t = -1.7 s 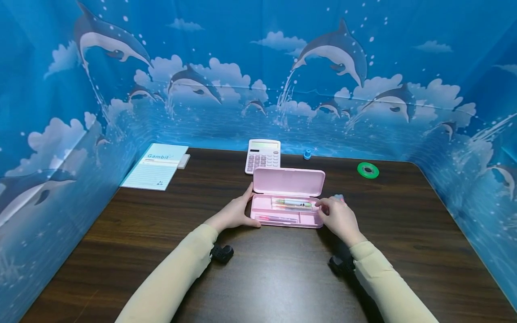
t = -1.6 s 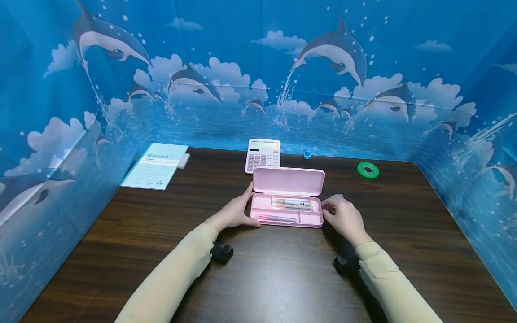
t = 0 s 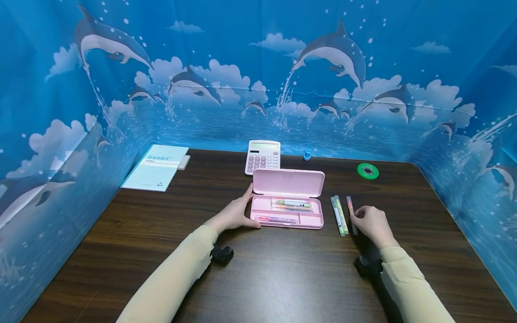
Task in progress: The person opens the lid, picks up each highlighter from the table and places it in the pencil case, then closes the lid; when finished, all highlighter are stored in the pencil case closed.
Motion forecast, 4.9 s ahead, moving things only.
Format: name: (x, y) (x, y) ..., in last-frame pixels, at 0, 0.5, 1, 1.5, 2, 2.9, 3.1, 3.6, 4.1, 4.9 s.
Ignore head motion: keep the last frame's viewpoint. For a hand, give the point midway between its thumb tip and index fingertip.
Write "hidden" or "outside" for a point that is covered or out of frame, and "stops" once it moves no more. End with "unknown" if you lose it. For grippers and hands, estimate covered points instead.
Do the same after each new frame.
orange highlighter: (352, 214) (353, 213) (348, 207) (331, 205) (309, 209) (276, 215) stops
right hand: (350, 218) (352, 220) (349, 215) (333, 213) (311, 216) (276, 214) (281, 211) (302, 211) (331, 212) (340, 217)

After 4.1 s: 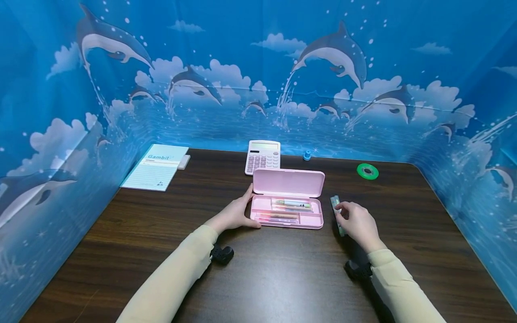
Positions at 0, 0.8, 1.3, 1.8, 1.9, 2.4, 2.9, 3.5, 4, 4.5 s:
yellow highlighter: hidden (344, 214) (346, 213) (345, 209) (344, 208) (333, 210) (314, 211) (292, 212) (277, 214) (279, 216)
right hand: (331, 212) (340, 217) (345, 220) (347, 219) (346, 219) (336, 217) (319, 216) (295, 217) (278, 217) (282, 214)

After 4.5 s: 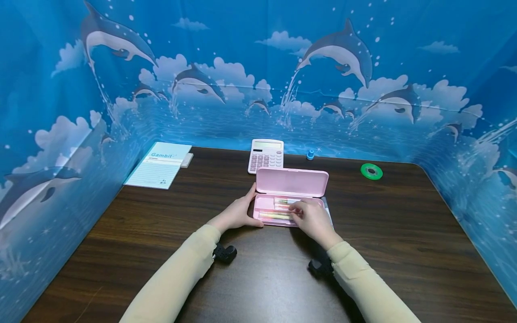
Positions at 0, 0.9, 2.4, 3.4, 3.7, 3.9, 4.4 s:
white and green highlighter: (328, 212) (328, 212) (334, 212) (311, 211) (298, 212) (288, 213) (277, 213)
right hand: (285, 214) (323, 215) (334, 219) (314, 219) (300, 218) (293, 216) (278, 214)

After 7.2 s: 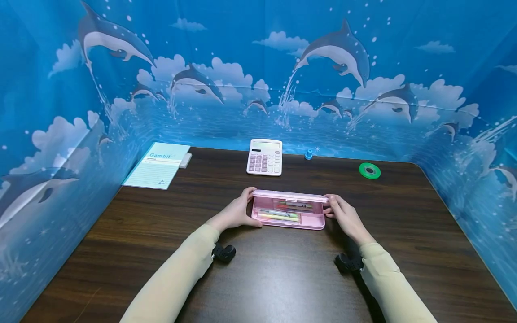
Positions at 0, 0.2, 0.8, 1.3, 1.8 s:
right hand: (321, 196) (319, 198) (314, 206) stops

